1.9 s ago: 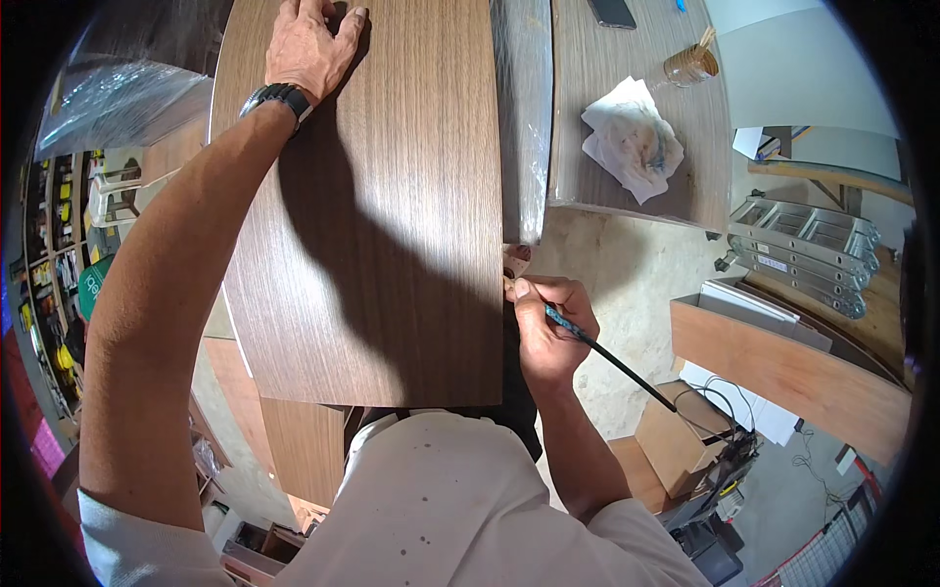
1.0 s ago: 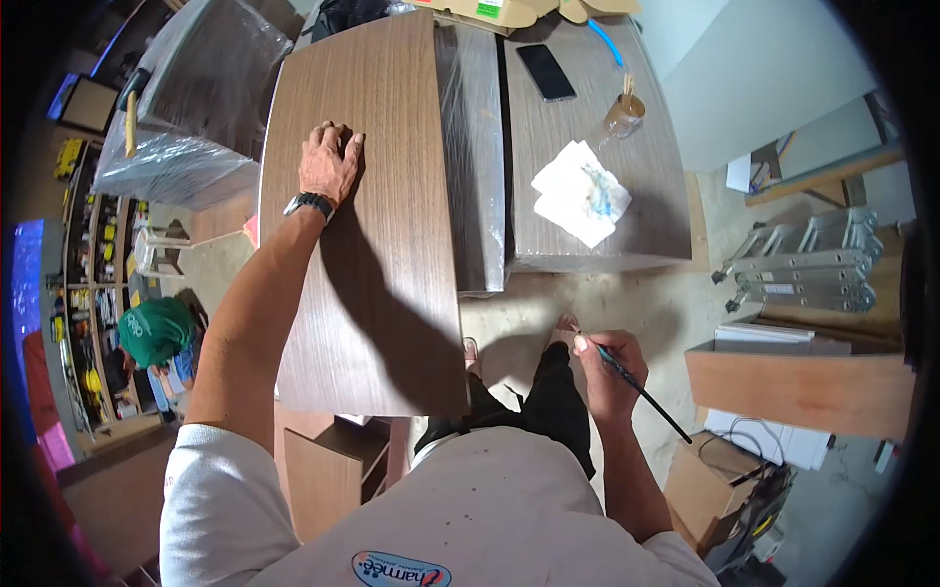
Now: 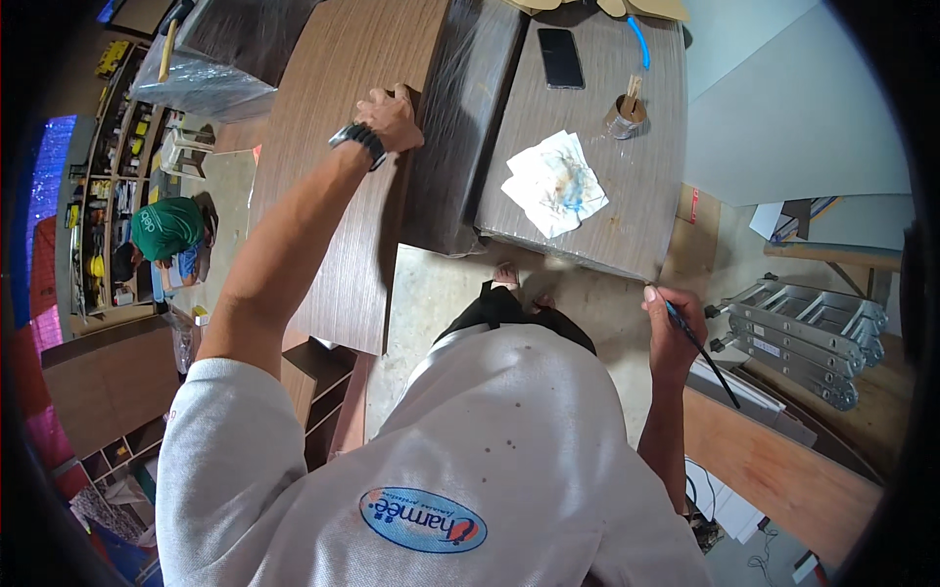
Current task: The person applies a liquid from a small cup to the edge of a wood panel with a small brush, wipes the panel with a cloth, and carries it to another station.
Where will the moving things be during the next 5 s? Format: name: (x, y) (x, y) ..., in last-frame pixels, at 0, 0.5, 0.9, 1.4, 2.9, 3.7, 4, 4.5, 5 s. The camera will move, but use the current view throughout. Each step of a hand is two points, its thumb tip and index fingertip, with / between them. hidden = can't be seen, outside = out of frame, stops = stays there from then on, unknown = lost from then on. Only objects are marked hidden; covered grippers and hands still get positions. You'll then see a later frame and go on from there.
thin black and blue paintbrush: (696, 343) (681, 277) (703, 239) (729, 164) (664, 105) (720, 202) (603, 294) (463, 368) (469, 350)
left hand: (410, 137)/(395, 93) (387, 263)/(379, 189) (427, 280)/(389, 228) (555, 191)/(508, 187) (537, 227)/(532, 232) (384, 203)/(397, 228) (313, 203)/(313, 200) (346, 170)/(330, 153) (361, 134)/(337, 120)
right hand: (651, 293)/(658, 296) (619, 238)/(630, 239) (637, 208)/(648, 206) (680, 140)/(680, 137) (637, 104)/(638, 103) (697, 184)/(690, 185) (565, 275)/(562, 265) (432, 339)/(436, 331) (426, 306)/(431, 303)

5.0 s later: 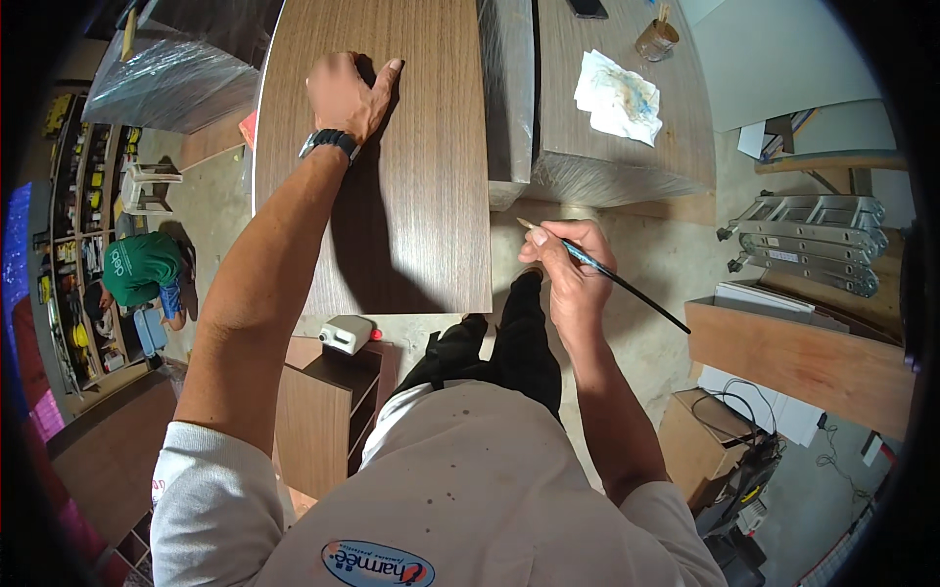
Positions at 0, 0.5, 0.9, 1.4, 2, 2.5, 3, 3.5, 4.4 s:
thin black and blue paintbrush: (605, 273) (581, 240) (577, 236) (579, 233) (579, 236) (577, 234) (578, 232) (579, 235) (577, 249)
right hand: (538, 234)/(543, 230) (513, 197)/(520, 198) (509, 193)/(516, 193) (507, 189)/(514, 194) (504, 191)/(515, 195) (503, 186)/(516, 190) (504, 186)/(515, 188) (505, 191)/(516, 193) (505, 202)/(515, 205)

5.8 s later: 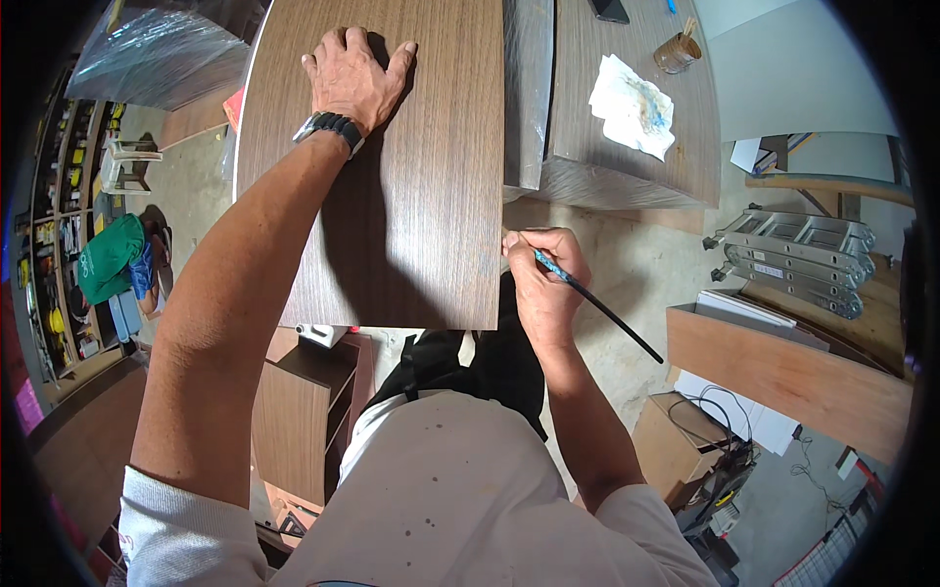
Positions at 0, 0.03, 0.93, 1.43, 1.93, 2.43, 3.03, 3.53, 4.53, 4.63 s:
thin black and blue paintbrush: (583, 293) (583, 294) (580, 317) (588, 279) (587, 273) (586, 279) (584, 293) (582, 306) (577, 325) (577, 326)
right hand: (512, 238)/(524, 242) (512, 238)/(524, 242) (512, 261)/(523, 267) (519, 221)/(529, 227) (516, 219)/(526, 224) (516, 225)/(527, 229) (515, 239)/(527, 243) (513, 253)/(525, 259) (513, 269)/(523, 273) (512, 272)/(523, 279)

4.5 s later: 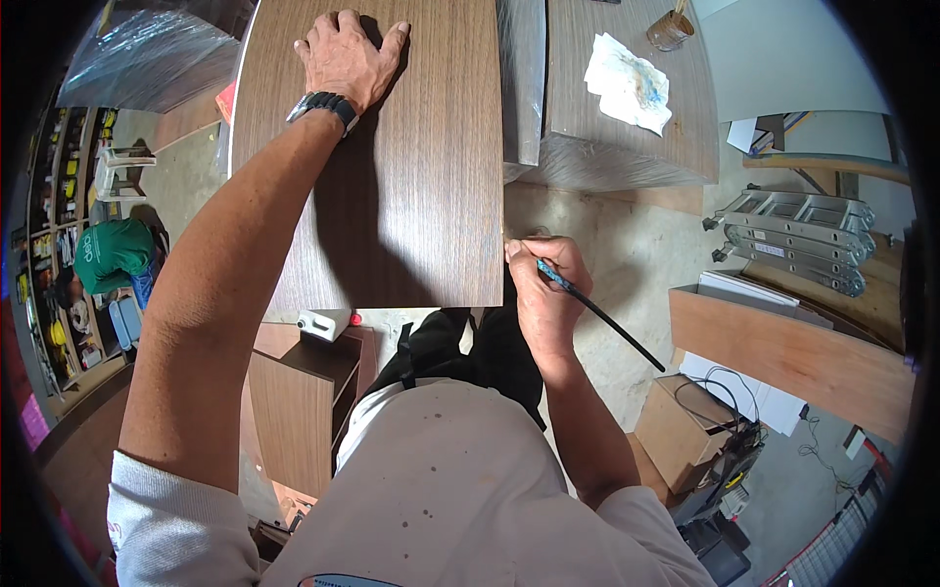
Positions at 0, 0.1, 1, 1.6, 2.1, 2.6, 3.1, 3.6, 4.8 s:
thin black and blue paintbrush: (583, 299) (583, 301) (580, 322) (581, 317) (579, 321) (578, 335) (577, 343) (577, 350) (575, 359)
right hand: (515, 245)/(525, 249) (514, 248)/(526, 254) (512, 268)/(526, 273) (515, 262)/(529, 268) (511, 267)/(523, 274) (513, 279)/(526, 287) (512, 288)/(525, 294) (510, 295)/(525, 299) (509, 310)/(525, 308)

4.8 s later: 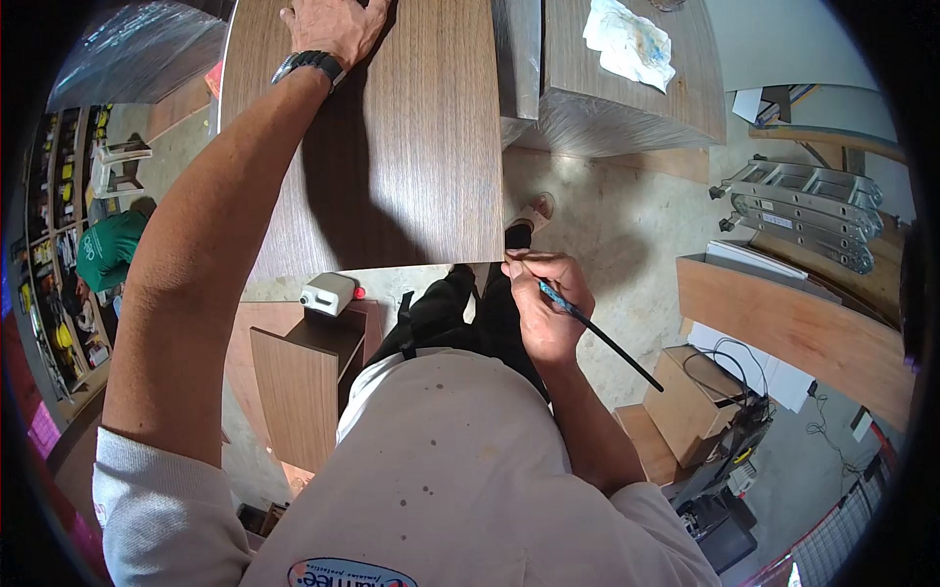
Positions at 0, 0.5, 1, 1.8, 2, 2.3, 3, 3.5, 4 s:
thin black and blue paintbrush: (583, 320) (583, 324) (586, 325) (632, 299) (659, 271) (708, 212) (761, 171) (769, 164) (768, 151)
left hand: outside outside outside outside outside (371, 6)/(332, 1) (456, 38)/outside (466, 230)/(427, 138) (488, 288)/(435, 249)
right hand: (512, 269)/(528, 266) (511, 270)/(526, 270) (516, 275)/(528, 273) (562, 248)/(568, 244) (587, 229)/(593, 227) (626, 182)/(635, 178) (704, 144)/(704, 142) (706, 135)/(705, 134) (699, 129)/(707, 128)

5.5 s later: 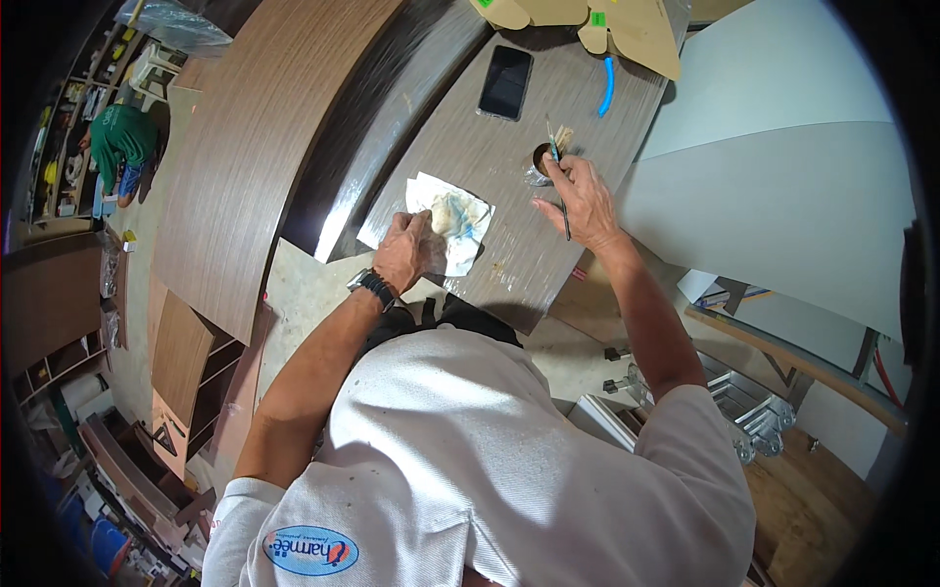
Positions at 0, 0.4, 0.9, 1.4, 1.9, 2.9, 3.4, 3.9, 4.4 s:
stained white cloth: (448, 223) (443, 225) (452, 224) (487, 238) (462, 249) (252, 373) (274, 384) (355, 327) (430, 200)
left hand: (430, 243)/(427, 213) (426, 247)/(419, 215) (427, 253)/(429, 218) (474, 228)/(466, 232) (429, 268)/(435, 261) (191, 431)/(236, 437) (223, 444)/(224, 411) (264, 392)/(272, 378) (196, 349)/(215, 344)
right hand: (542, 202)/(548, 157) (543, 204)/(542, 159) (592, 201)/(568, 165) (481, 246)/(485, 218) (438, 271)/(434, 248) (219, 424)/(220, 408) (227, 420)/(208, 414) (303, 338)/(324, 335) (424, 42)/(434, 45)

